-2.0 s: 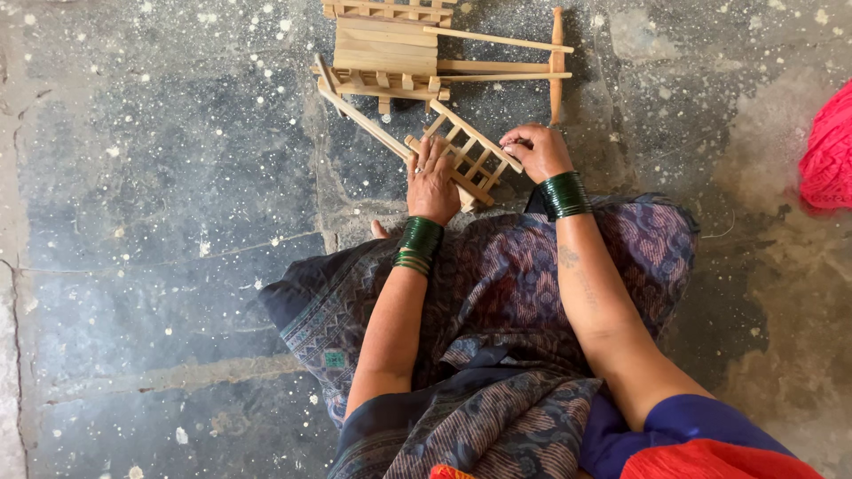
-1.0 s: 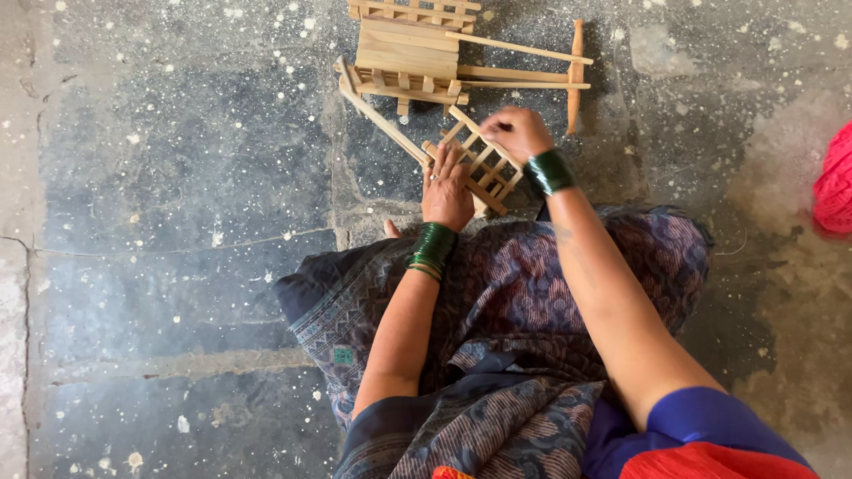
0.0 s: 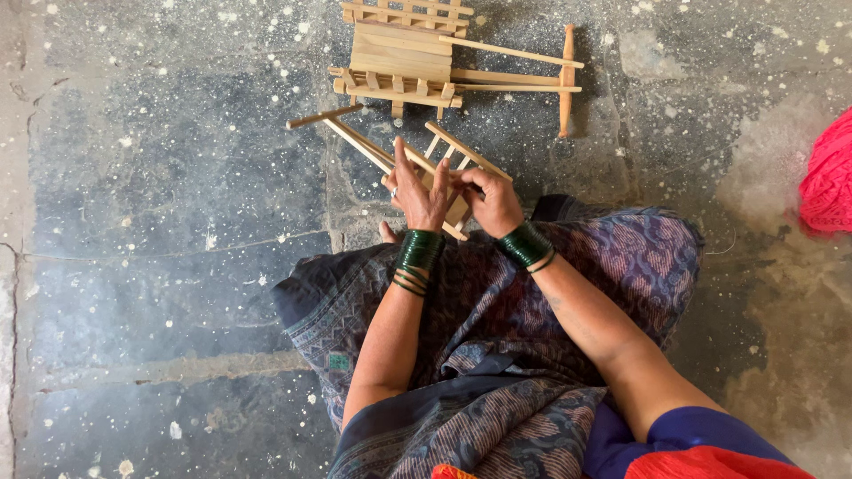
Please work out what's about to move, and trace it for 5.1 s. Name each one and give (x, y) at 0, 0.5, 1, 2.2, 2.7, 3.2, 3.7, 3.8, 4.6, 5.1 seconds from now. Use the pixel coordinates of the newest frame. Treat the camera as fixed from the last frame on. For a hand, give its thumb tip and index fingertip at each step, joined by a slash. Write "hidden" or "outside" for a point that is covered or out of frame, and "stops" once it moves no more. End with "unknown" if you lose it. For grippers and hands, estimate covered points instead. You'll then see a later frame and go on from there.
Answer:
small wooden toy cart: (445, 180) (452, 174) (461, 170) (459, 186) (467, 172) stops
small piece of sandpaper: (492, 159) (490, 163) (488, 167) (498, 155) (499, 132) (510, 124) (514, 129) (515, 130) (521, 138) hidden
left hand: (447, 165)/(396, 145) (446, 176)/(400, 151) (484, 220)/(467, 154) (449, 195)/(398, 177) (468, 193)/(434, 177) (493, 238)/(470, 231) (499, 212)/(476, 175) (499, 213)/(476, 176) (496, 209)/(479, 179) (494, 210)/(486, 183)
right hand: (463, 188)/(455, 183) (475, 189)/(467, 184) (484, 167)/(480, 164) (489, 150)/(489, 149) (490, 129)/(487, 127) (515, 121)/(507, 114) (485, 128)/(480, 131) (475, 129)/(469, 132) (521, 130)/(515, 126) (455, 133)/(446, 137)

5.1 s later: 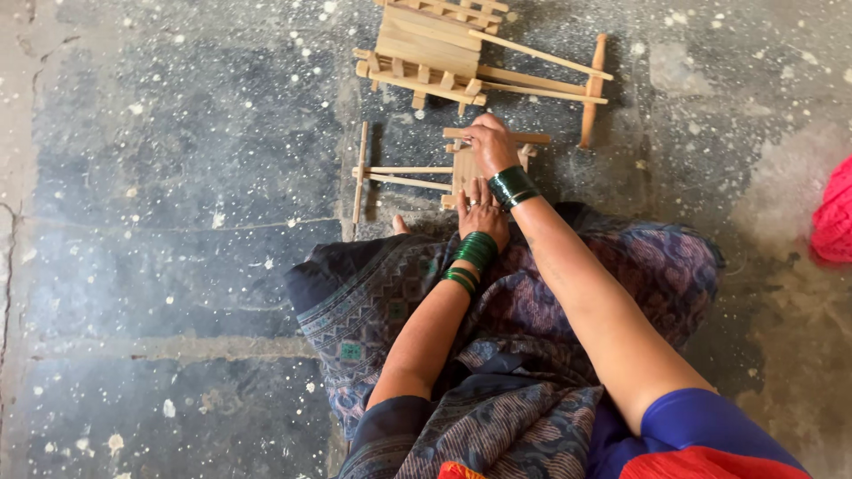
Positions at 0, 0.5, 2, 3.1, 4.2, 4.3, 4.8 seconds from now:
small piece of sandpaper: hidden hidden (505, 135) (522, 144) (503, 173) (500, 174) (510, 181)
left hand: (502, 211)/(496, 182) (507, 215)/(504, 186) (510, 212)/(496, 188) (496, 211)/(485, 196) (496, 210)/(483, 196) (496, 211)/(483, 197) (498, 208)/(482, 181)
right hand: (470, 130)/(462, 133) (441, 129)/(437, 134) (502, 126)/(498, 124) (526, 130)/(524, 130) (501, 161)/(495, 162) (496, 174)/(495, 171) (503, 182)/(505, 176)

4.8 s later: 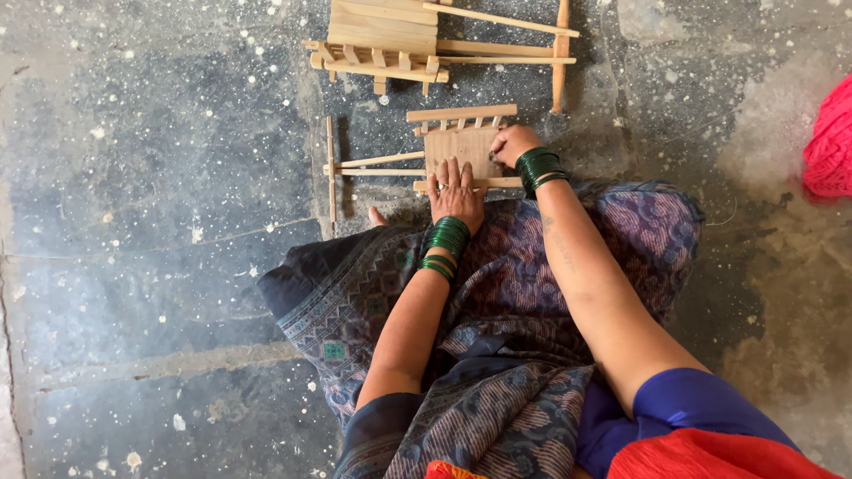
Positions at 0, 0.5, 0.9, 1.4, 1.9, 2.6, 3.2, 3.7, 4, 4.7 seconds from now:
small piece of sandpaper: (494, 156) (495, 148) (493, 147) (491, 145) (509, 123) (494, 126) (501, 128) (505, 128) (494, 132) (495, 147)
left hand: (484, 184)/(466, 159) (481, 187)/(446, 156) (480, 186)/(441, 155) (478, 186)/(440, 158) (478, 184)/(441, 158) (469, 191)/(453, 172) (464, 199)/(454, 172) (467, 196)/(453, 172) (466, 191)/(452, 171) (464, 188)/(447, 164)
right hand: (487, 157)/(488, 150) (485, 141)/(486, 139) (486, 138)/(484, 137) (485, 137)/(483, 134) (504, 120)/(505, 115) (493, 113)/(495, 106) (499, 119)/(502, 114) (502, 115)/(501, 113) (494, 120)/(496, 119) (465, 159)/(455, 164)

